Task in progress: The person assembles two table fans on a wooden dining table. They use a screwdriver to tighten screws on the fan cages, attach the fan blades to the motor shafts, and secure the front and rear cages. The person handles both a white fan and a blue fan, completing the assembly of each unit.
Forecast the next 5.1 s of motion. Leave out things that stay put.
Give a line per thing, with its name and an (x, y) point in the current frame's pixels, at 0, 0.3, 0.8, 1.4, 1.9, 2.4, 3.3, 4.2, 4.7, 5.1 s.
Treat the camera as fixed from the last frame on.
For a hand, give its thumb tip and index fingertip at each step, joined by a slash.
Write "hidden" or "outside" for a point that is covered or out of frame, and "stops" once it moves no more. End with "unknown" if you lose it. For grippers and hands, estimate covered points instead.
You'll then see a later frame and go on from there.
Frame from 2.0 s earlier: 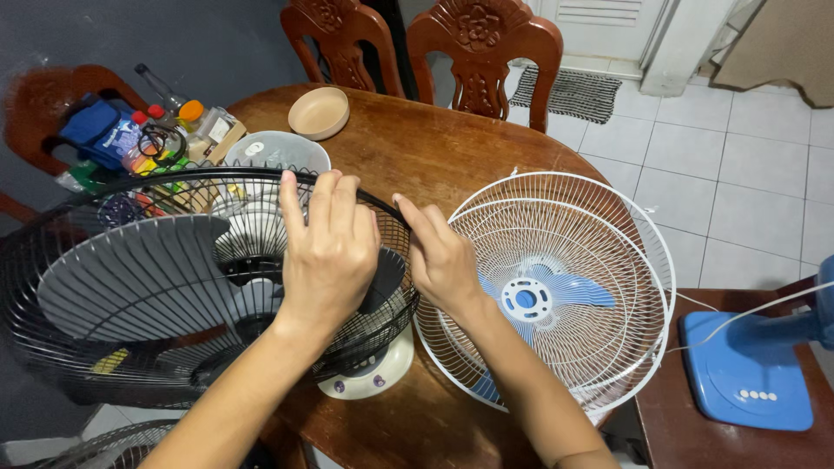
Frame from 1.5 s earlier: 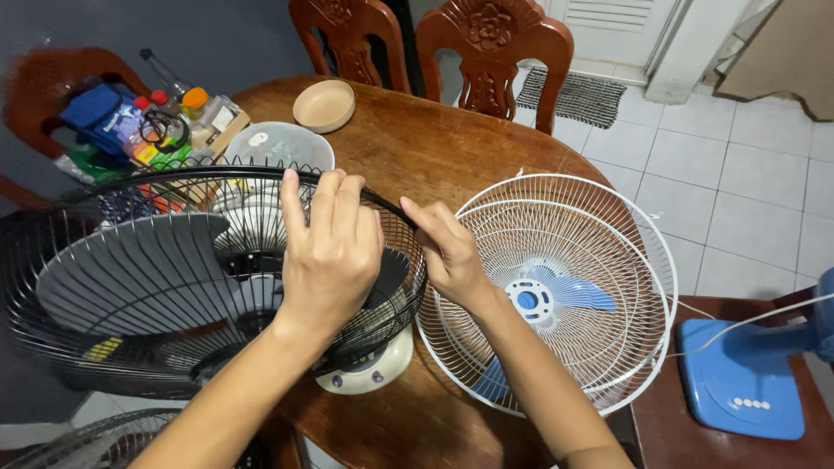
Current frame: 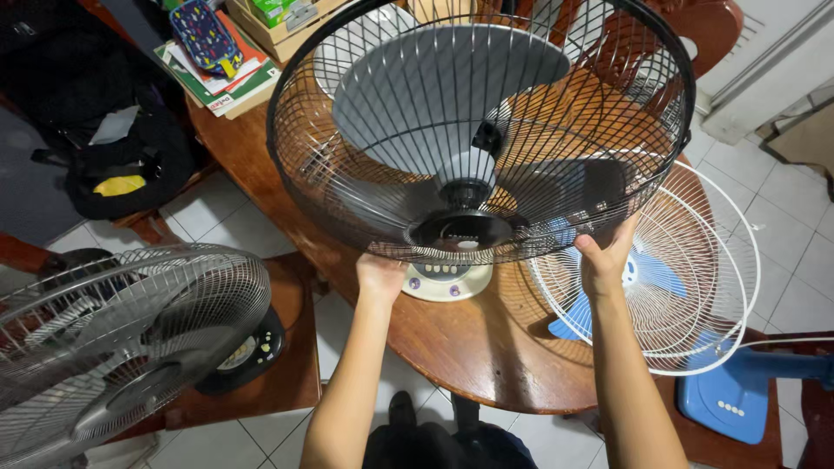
black-caged table fan with cream base: (472, 150) (471, 149) (460, 151) (454, 149) (441, 146) (410, 144) (408, 144) (401, 146) (398, 150) (400, 153)
left hand: (375, 242)/(387, 228) (376, 238)/(393, 218) (367, 234)/(380, 223) (372, 227)/(392, 211) (349, 223)/(363, 207) (599, 144)/(602, 17) (598, 93)/outside (586, 91)/outside (581, 90)/outside (609, 91)/outside
right hand: (574, 241)/(622, 181) (576, 240)/(622, 181) (571, 239)/(615, 183) (569, 239)/(615, 185) (573, 240)/(619, 194) (550, 248)/(521, 246) (529, 241)/(525, 234) (522, 242)/(519, 238) (561, 239)/(537, 235) (565, 230)/(540, 230)

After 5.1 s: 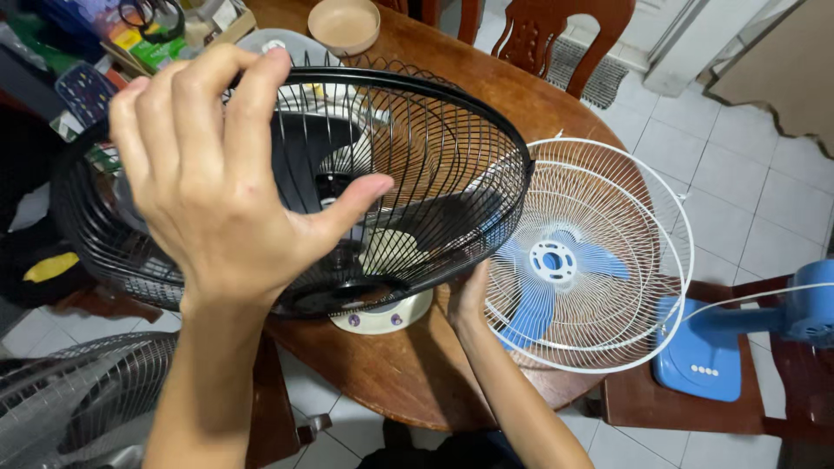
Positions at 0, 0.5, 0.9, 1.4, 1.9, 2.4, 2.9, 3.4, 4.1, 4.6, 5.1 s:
black-caged table fan with cream base: (310, 198) (326, 151) (319, 110) (343, 212) stops
white rear fan grille: (560, 261) (560, 261) (560, 261) (560, 261) (549, 262) (540, 261) (537, 239) (537, 239) (537, 239) (550, 246) (581, 236)
blue fan base with motor: (738, 334) (738, 334) (738, 334) (738, 334) (738, 334) (738, 334) (738, 334) (738, 295) (794, 303) (832, 299) (832, 299)
left hand: (370, 182)/(267, 71) (365, 115)/(271, 17) (353, 59)/outside (441, 310)/(440, 292) (498, 335)/(507, 348) (499, 348)/(503, 343) (726, 377)/(712, 368) outside/(791, 264) (833, 290)/(788, 262) (489, 308)/(471, 302) (488, 308)/(489, 292)
right hand: (485, 248)/(462, 251) (468, 222)/(446, 221) (459, 187)/(436, 182) (529, 334)/(527, 325) (669, 411)/(667, 400) (726, 391)/(718, 384) outside outside/(827, 276) outside (671, 279)/(673, 268) (745, 279)/(757, 266)

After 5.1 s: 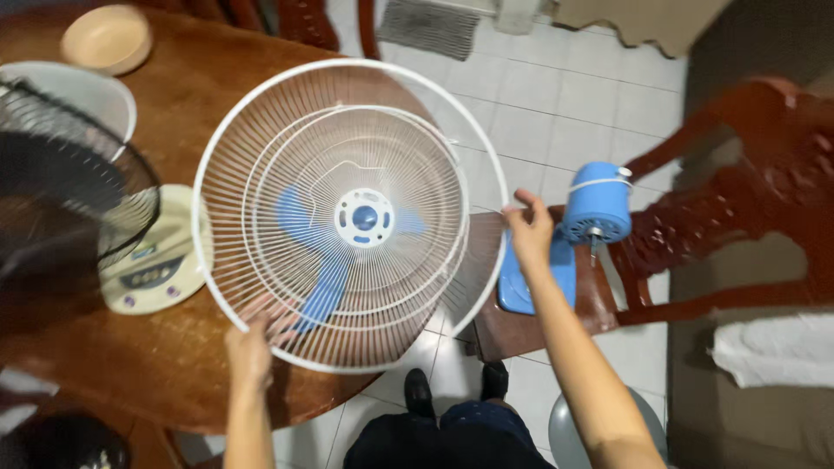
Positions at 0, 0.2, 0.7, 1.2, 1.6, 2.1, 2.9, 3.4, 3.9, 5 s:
white rear fan grille: (352, 216) (418, 227) (600, 262) (593, 232) (587, 231) (590, 229) (595, 219) (593, 218) (595, 217) (599, 213)
left hand: (264, 314)/(273, 297) (287, 276)/(303, 267) (491, 222)/(490, 213) (499, 207)/(500, 197) (491, 213)/(495, 200) (493, 213)/(499, 196) (504, 198)/(504, 188) (484, 209)/(480, 203) (482, 213)/(480, 208) (482, 213)/(482, 200)
right hand: (507, 210)/(518, 194) (593, 206)/(592, 187) (707, 312)/(702, 306) (692, 264)/(687, 261) (684, 253)/(681, 250) (688, 250)/(688, 244) (696, 246)/(696, 240) (715, 227)/(718, 222) (729, 222)/(729, 217) (731, 215)/(735, 210)

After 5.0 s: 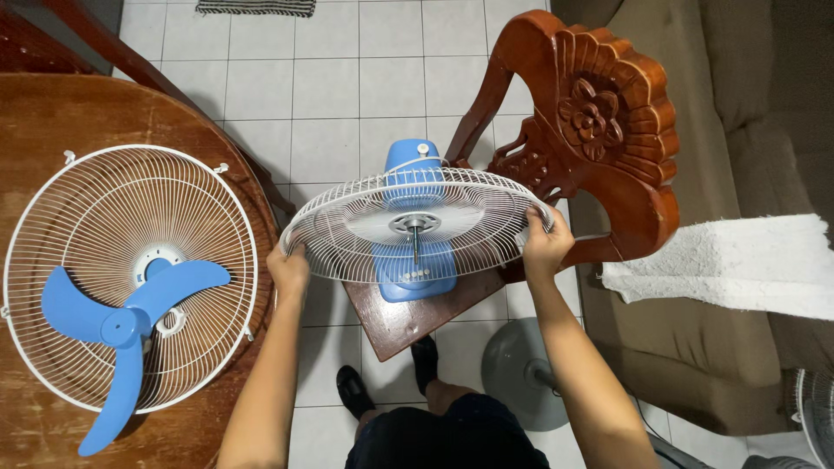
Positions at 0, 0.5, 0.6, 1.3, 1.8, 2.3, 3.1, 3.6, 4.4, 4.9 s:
white rear fan grille: (416, 225) (415, 226) (415, 228) (434, 220) (435, 219) (431, 238) (432, 242) (426, 235) (431, 226) (434, 219)
white plastic locking nut: (171, 320) (171, 320) (171, 320) (171, 320) (171, 320) (171, 320) (348, 298) (440, 287) (422, 224) (422, 218)
left hand: (301, 246)/(300, 231) (302, 246)/(301, 232) (303, 247)/(300, 234) (325, 224)/(327, 202) (342, 200)/(353, 177) (357, 209)/(368, 189) (343, 214)/(359, 192) (330, 210)/(345, 189) stops
right hand: (531, 210)/(534, 203) (529, 210)/(535, 204) (528, 210)/(537, 204) (548, 202)/(552, 199) (546, 222)/(579, 210) (264, 337)/(250, 320) (187, 364)/(179, 342) (426, 284)/(453, 276) (410, 223)/(433, 223) (409, 219)/(431, 213)

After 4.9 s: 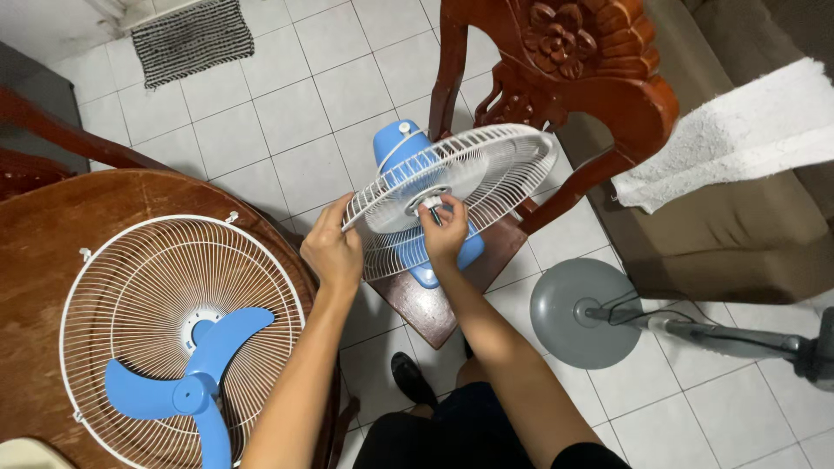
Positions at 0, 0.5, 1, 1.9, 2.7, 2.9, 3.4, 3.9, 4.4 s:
white rear fan grille: (446, 199) (458, 190) (459, 185) (453, 186) stops
left hand: (342, 223)/(347, 196) (370, 211)/(364, 178) (351, 211)/(359, 179) stops
right hand: (421, 210)/(440, 198) (425, 209)/(442, 197) (425, 206)/(444, 193) (429, 207)/(445, 193) (432, 200)/(446, 196) (439, 194)/(441, 200) (445, 196)/(447, 197) (422, 214)/(450, 192) (428, 207)/(450, 197)

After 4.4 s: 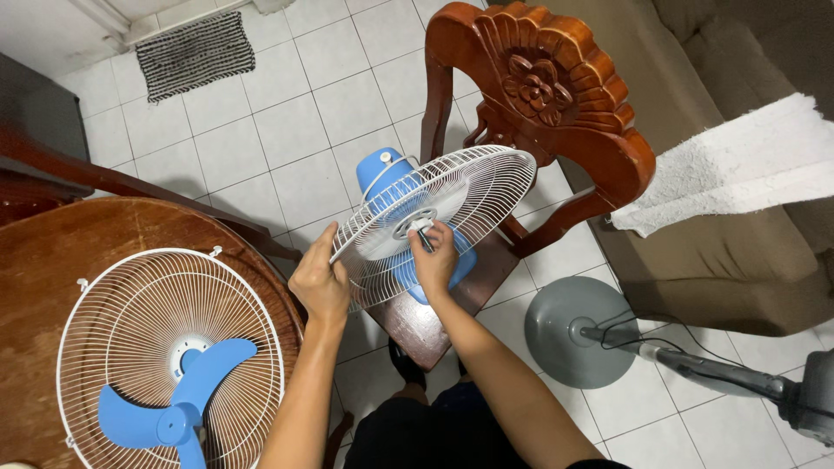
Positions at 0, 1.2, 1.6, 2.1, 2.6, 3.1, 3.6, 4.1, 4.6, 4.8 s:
right hand: (410, 234)/(433, 223) (405, 237)/(429, 226) (419, 224)/(426, 228) (415, 226)/(422, 228) (406, 229)/(429, 227) (402, 237)/(432, 228) (417, 220)/(418, 237) (415, 224)/(430, 222) (434, 216)/(419, 228) (419, 220)/(418, 228)

